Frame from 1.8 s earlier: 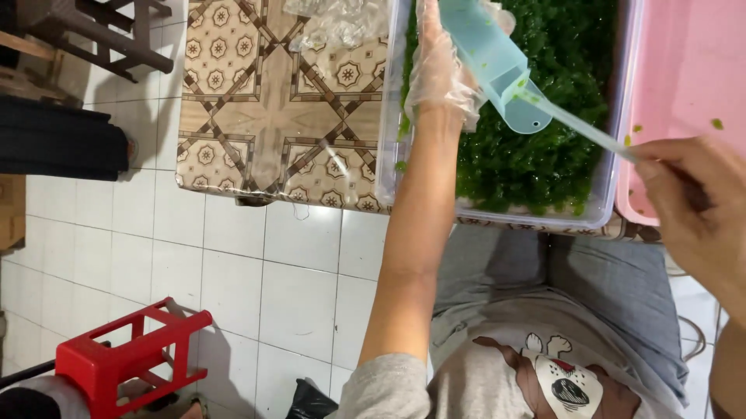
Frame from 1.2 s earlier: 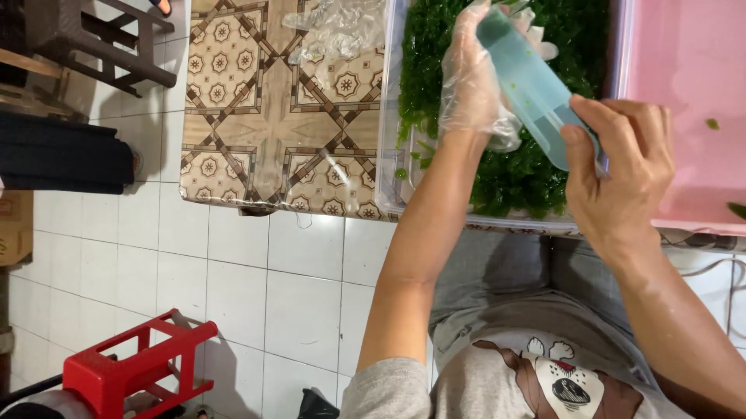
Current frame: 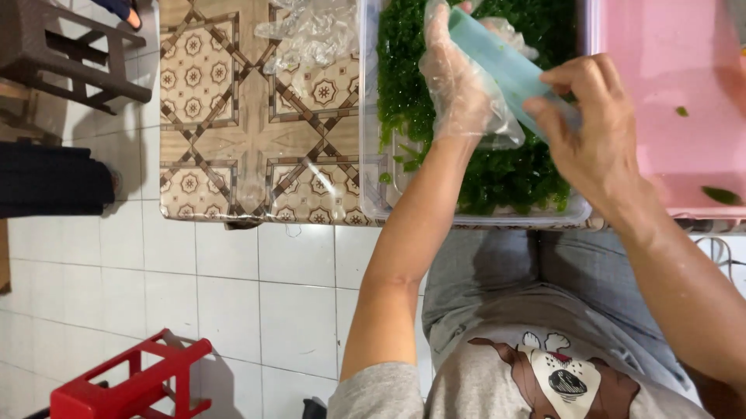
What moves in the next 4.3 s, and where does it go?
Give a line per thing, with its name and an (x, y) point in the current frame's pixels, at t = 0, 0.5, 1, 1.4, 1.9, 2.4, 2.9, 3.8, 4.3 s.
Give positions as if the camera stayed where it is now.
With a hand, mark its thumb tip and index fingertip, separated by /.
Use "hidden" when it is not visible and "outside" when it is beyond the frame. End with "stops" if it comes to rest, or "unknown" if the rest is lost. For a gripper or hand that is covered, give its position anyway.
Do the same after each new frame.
light blue plastic slicer tube: (507, 70) (504, 77) (506, 81) (515, 78) (495, 64) (442, 60) (480, 80) (481, 88) (483, 90)
light blue plastic plunger stick: (557, 105) (554, 110) (550, 115) (547, 119) (554, 120) (559, 120) (572, 92) (548, 92) (544, 94)
green jelly piece: hidden hidden hidden hidden hidden hidden (493, 74) (506, 94) (508, 100)
left hand: (437, 12)/(469, 15) (454, 14)/(467, 15) (455, 15)/(475, 30) (449, 3)/(482, 18) (474, 5)/(487, 7) outside (496, 109)/(504, 70) (497, 113)/(505, 93) (497, 117)/(508, 100)
right hand: (540, 95)/(548, 88) (526, 126)/(522, 92) (527, 95)/(532, 98) (559, 118)/(567, 68) (526, 109)/(542, 73) (637, 162)/(623, 150) (624, 126)/(613, 101) (612, 90)/(601, 82) (605, 88)/(597, 84)

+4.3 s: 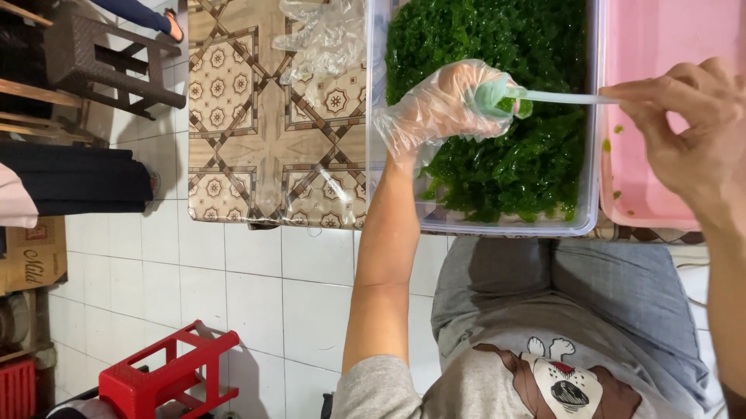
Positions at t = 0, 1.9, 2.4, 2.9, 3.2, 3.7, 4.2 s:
light blue plastic slicer tube: (491, 98) (490, 32) (486, 70) (493, 80) (492, 73) (483, 69) (458, 79)
light blue plastic plunger stick: (559, 98) (526, 168) (554, 166) (554, 166) (554, 166) (554, 166) (578, 133)
green jelly piece: (516, 107) (498, 26) hidden hidden hidden hidden hidden
green jelly piece: hidden hidden hidden hidden (662, 55) (448, 55) (417, 46)
left hand: (506, 125)/(516, 107) (536, 33)/(520, 7) outside outside/(462, 1) (406, 20)/(452, 28) (406, 29)/(437, 32) (380, 32)/(428, 39)
right hand: (623, 93)/(614, 88) (639, 181)/(579, 143) outside unknown

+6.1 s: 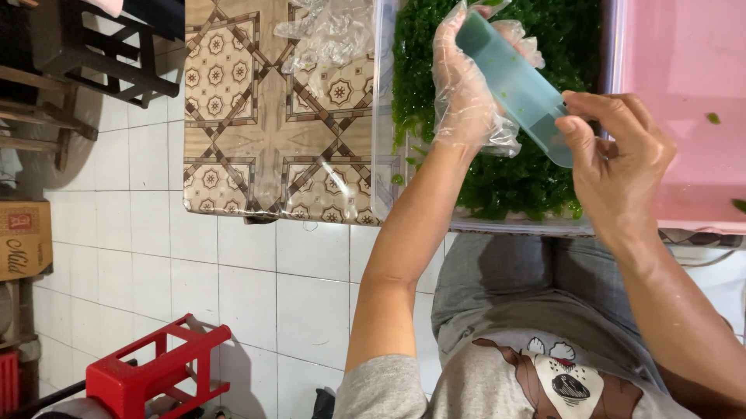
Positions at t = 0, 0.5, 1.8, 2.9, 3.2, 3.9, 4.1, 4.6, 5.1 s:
light blue plastic slicer tube: (516, 87) (519, 83) (515, 74) (503, 71) (472, 63) (501, 81) (496, 84) (491, 87) (498, 86)
light blue plastic plunger stick: (559, 116) (563, 115) hidden (532, 118) (544, 144) (581, 71) (571, 74) (571, 70) (583, 89)
green jelly piece: (473, 35) (474, 31) hidden hidden hidden (528, 84) (526, 88) (521, 92) (519, 92)
left hand: (460, 15)/(485, 20) (458, 15)/(485, 17) (479, 9)/(497, 19) (500, 5)/(504, 25) outside/(481, 4) (515, 117)/(512, 59) (517, 114)/(510, 94) (513, 121)/(507, 105) (513, 123)/(522, 96)
right hand: (562, 116)/(567, 98) (570, 104)/(570, 102) (512, 152)/(522, 115) (551, 134)/(540, 117) (605, 185)/(604, 178) (647, 90)/(637, 80) (641, 88)/(629, 80) (649, 70)/(637, 63) (658, 99)/(643, 94)

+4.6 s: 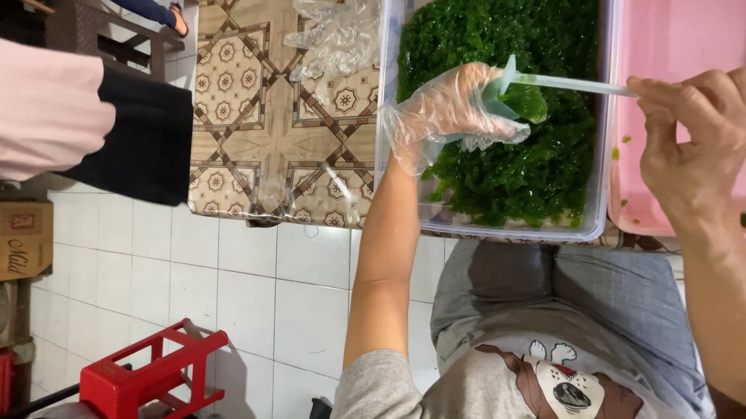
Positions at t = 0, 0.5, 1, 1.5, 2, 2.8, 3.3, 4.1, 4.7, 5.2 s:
light blue plastic slicer tube: (497, 98) (503, 97) (517, 100) (507, 104) (502, 101) (506, 110) stops
light blue plastic plunger stick: (574, 84) (588, 101) (606, 95) (591, 96) (569, 97) (561, 108) (583, 105) (569, 121) (565, 112) (567, 108)
green jelly piece: (526, 102) (523, 103) (537, 104) (533, 103) (528, 107) (526, 120) (526, 114) (524, 122) (532, 121) (535, 118)
left hand: (518, 130)/(512, 115) (517, 132)/(526, 107) (540, 136)/(549, 110) (531, 135)/(532, 103) (524, 133)/(515, 116) (519, 143)/(490, 119) (529, 140)/(533, 126) (523, 143)/(528, 129) (533, 143)/(534, 132) (533, 143)/(528, 131)
right hand: (649, 85)/(637, 78) (657, 113)/(643, 107) (650, 124)/(629, 113) (632, 128)/(618, 104) (620, 114)/(608, 98) (632, 110)/(605, 111) (638, 121)/(629, 111) (629, 126)/(618, 120) (617, 122)/(612, 122) (622, 115)/(611, 110)

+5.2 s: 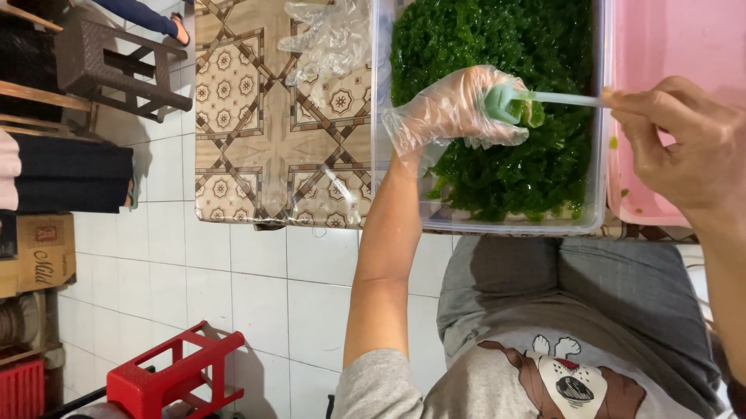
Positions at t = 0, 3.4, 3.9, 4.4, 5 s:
light blue plastic slicer tube: (501, 105) (461, 97) (465, 100) (477, 91) (484, 66)
light blue plastic plunger stick: (562, 99) (601, 179) stops
green jelly piece: hidden hidden hidden outside (533, 94)
left hand: (527, 137)/(522, 125) (444, 3)/(472, 11) (438, 3)/(469, 17) (417, 7)/(449, 19) (415, 17)/(448, 30)

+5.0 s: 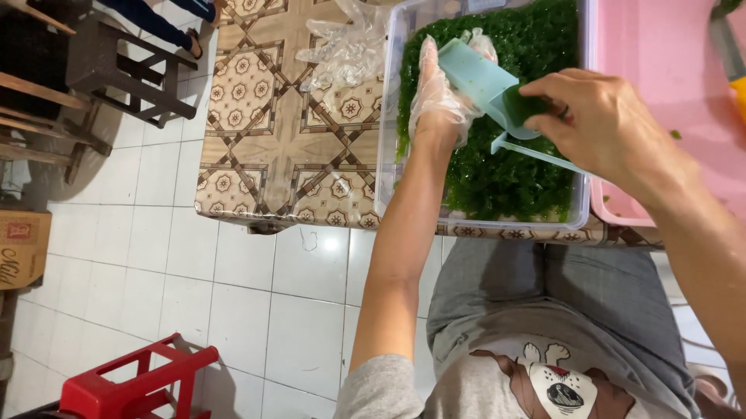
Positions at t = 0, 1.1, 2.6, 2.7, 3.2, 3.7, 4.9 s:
light blue plastic slicer tube: (484, 86) (477, 91) (502, 107) (500, 105) (495, 100) (496, 97) (503, 104)
light blue plastic plunger stick: (554, 159) (581, 130) (509, 133) (508, 131) (504, 124) hidden hidden
green jelly piece: (527, 106) (446, 67) (472, 60) (470, 60) (466, 56) hidden hidden
left hand: (427, 38)/(453, 54) (416, 45)/(446, 53) (455, 38)/(480, 47) (453, 39)/(478, 47) (446, 38)/(468, 44) (455, 36)/(478, 44) (510, 45)/(511, 61)
right hand: (528, 124)/(524, 88) (637, 175)/(636, 166) (547, 144)/(542, 161) (545, 142)/(544, 163) (534, 136)/(544, 171) (537, 125)/(531, 143) (554, 150)/(537, 104)

